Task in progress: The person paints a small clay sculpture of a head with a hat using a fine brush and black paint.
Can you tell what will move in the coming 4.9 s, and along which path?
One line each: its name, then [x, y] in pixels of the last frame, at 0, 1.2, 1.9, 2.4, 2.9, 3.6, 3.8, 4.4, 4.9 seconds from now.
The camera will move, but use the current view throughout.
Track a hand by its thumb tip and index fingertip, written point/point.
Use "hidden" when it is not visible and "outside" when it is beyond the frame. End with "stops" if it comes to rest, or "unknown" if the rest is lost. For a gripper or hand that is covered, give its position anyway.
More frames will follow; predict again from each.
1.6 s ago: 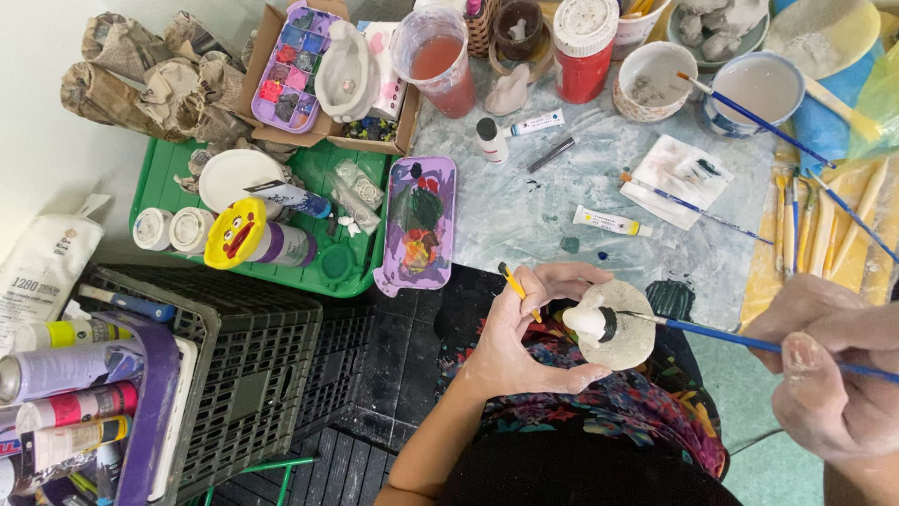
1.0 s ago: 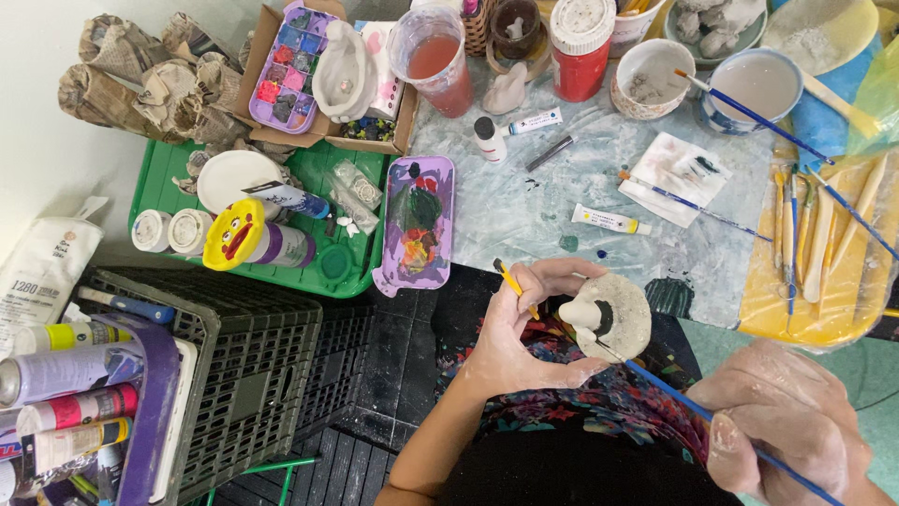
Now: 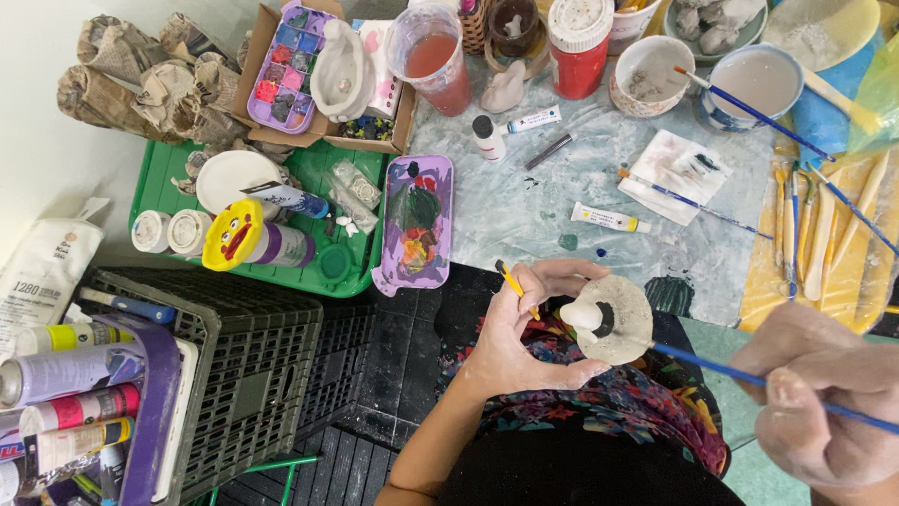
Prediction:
small clay head sculpture with hat: [610, 320] [611, 315] [603, 298] stops
long blue fine paintbrush: [766, 384] [763, 379] [761, 342] [736, 364] [742, 375] [728, 367] [729, 368] [755, 358] [745, 391]
short yellow paintbrush: [517, 290] [519, 288] [519, 275] [525, 274] [527, 271] stops
left hand: [600, 373]/[536, 311] [606, 366]/[543, 305] [604, 345]/[567, 271] [610, 343]/[575, 260] stops
right hand: [778, 353]/[773, 383] [771, 366]/[785, 359] [805, 355]/[810, 345] [714, 353]/[748, 344] [717, 357]/[754, 350] [698, 358]/[733, 346] [698, 353]/[732, 343] [761, 349]/[748, 357] [720, 356]/[725, 373]

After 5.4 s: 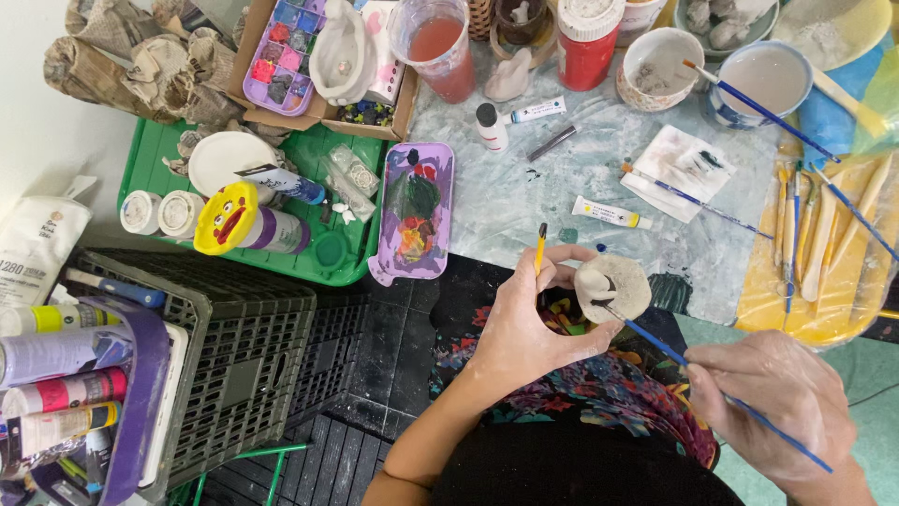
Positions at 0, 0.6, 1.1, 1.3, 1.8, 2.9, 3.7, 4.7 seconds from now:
long blue fine paintbrush: [716, 387] [740, 299] [701, 293] [705, 290] [715, 285] [728, 387] [738, 386] [783, 384]
right hand: [697, 368]/[709, 376] [754, 304]/[776, 287] [705, 292]/[730, 282] [712, 285]/[733, 281] [728, 285]/[745, 293] [736, 359]/[708, 371] [743, 360]/[720, 368] [805, 380]/[790, 391]

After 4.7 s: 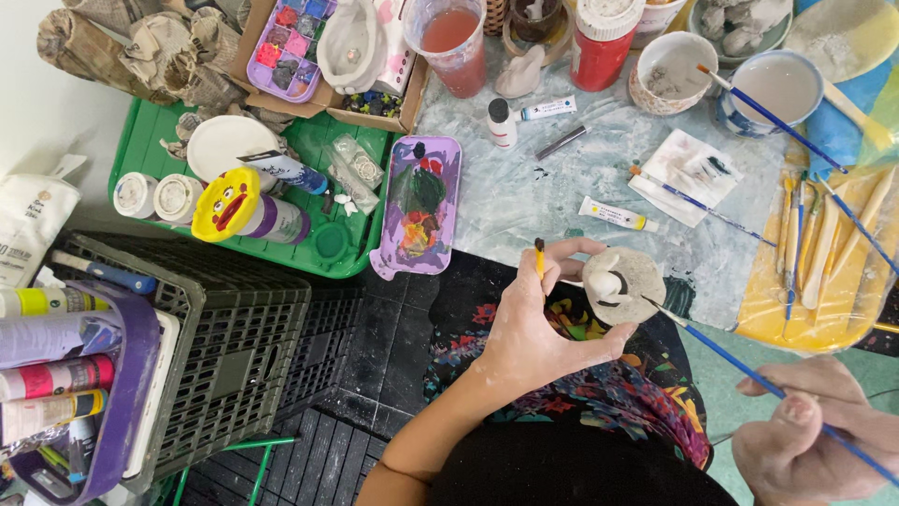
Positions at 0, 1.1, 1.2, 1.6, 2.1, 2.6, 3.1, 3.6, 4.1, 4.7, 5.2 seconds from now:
long blue fine paintbrush: [780, 392] [740, 411] [743, 410] [739, 411] [743, 411] [743, 413] [736, 408] [736, 411] [766, 405] [748, 406] [747, 405]
right hand: [803, 389]/[785, 399] [731, 387]/[740, 415] [735, 388]/[751, 398] [733, 387]/[730, 415] [734, 387]/[737, 412] [737, 391]/[746, 409] [727, 381]/[727, 408] [728, 383]/[723, 400] [768, 391]/[758, 419] [752, 389]/[768, 411] [751, 384]/[756, 406]

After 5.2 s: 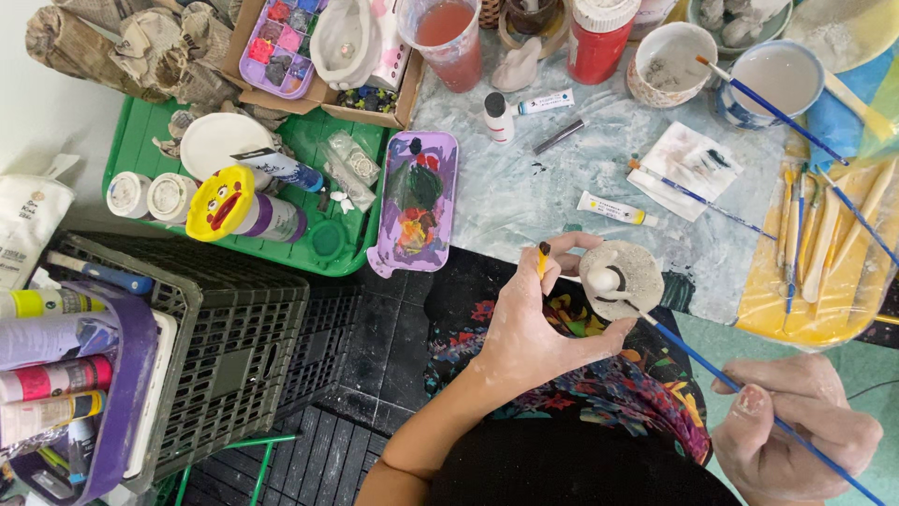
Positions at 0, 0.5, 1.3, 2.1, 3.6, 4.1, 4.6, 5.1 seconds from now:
long blue fine paintbrush: [747, 396] [746, 398] [747, 398] [747, 398] [756, 395] [745, 405] [712, 408] [709, 395]
left hand: [630, 331]/[585, 251] [631, 332]/[587, 251] [630, 332]/[587, 248] [630, 332]/[585, 247] [630, 332]/[587, 246] [627, 329]/[588, 240] [625, 327]/[580, 238] [623, 320]/[579, 234]
right hand: [751, 375]/[756, 397] [757, 385]/[794, 388] [753, 383]/[796, 389] [749, 380]/[776, 393] [758, 377]/[792, 385] [762, 390]/[740, 419] [718, 380]/[715, 396] [705, 371]/[703, 389]

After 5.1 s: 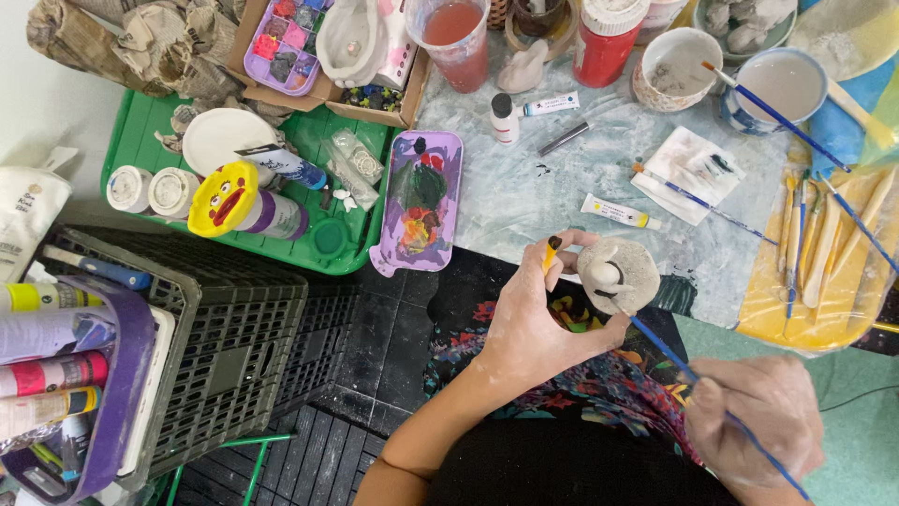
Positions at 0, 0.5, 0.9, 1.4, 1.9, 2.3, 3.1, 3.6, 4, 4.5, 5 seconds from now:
small clay head sculpture with hat: [618, 275] [618, 271] [621, 281] [627, 284] [640, 278] [651, 286] [657, 309] [656, 292] [662, 299] [637, 297] [647, 298]
long blue fine paintbrush: [711, 398] [730, 397] [836, 355] [744, 338] [745, 315] [775, 293] [770, 285] [855, 257] [734, 251] [644, 272] [669, 271]
short yellow paintbrush: [549, 257] [552, 251] [543, 257] [542, 278] [547, 282] [517, 251] [548, 248] [548, 251] [557, 255] stops
left hand: [628, 322]/[585, 235] [629, 317]/[586, 236] [627, 328]/[586, 252] [636, 338]/[586, 247] [652, 345]/[600, 243] [578, 282]/[549, 275] [589, 286]/[558, 286] [594, 282]/[563, 281] [603, 288]/[571, 282] stops
right hand: [707, 374]/[704, 393] [735, 373]/[723, 381] [828, 396]/[803, 390] [690, 313]/[730, 332] [686, 298]/[720, 315] [712, 291]/[751, 309] [709, 293]/[747, 300] outside/[882, 306] [766, 239]/[757, 242] [632, 269]/[647, 263] [666, 255]/[680, 256]

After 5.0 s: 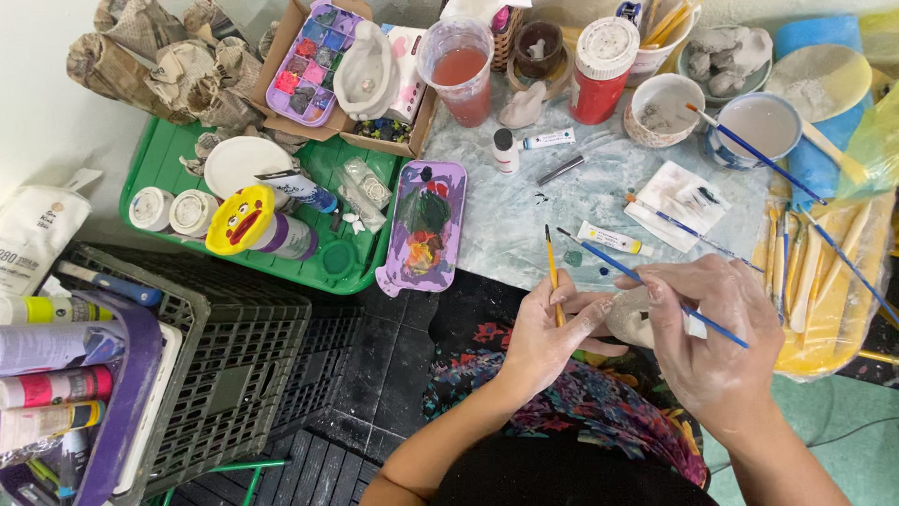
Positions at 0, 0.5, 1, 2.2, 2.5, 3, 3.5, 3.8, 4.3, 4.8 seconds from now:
long blue fine paintbrush: [653, 288] [646, 286] [651, 286] [782, 424] [786, 439] [783, 448] [777, 450] [770, 448] [774, 448] [738, 447]
left hand: [600, 305]/[568, 301] [599, 304]/[569, 301] [599, 305]/[569, 302] [585, 291]/[555, 291] [588, 295]/[557, 295] [590, 301]/[560, 300] [593, 301]/[566, 302] [588, 298]/[566, 302] [585, 297]/[561, 302] [580, 295]/[555, 299]
right hand: [650, 274]/[662, 274] [641, 277]/[652, 275] [647, 272]/[658, 275] [894, 459]/[849, 435] [832, 463]/[811, 435] [825, 485]/[826, 440] [806, 455]/[784, 447] [799, 450]/[772, 448] [818, 457]/[791, 458] [760, 457]/[750, 456]

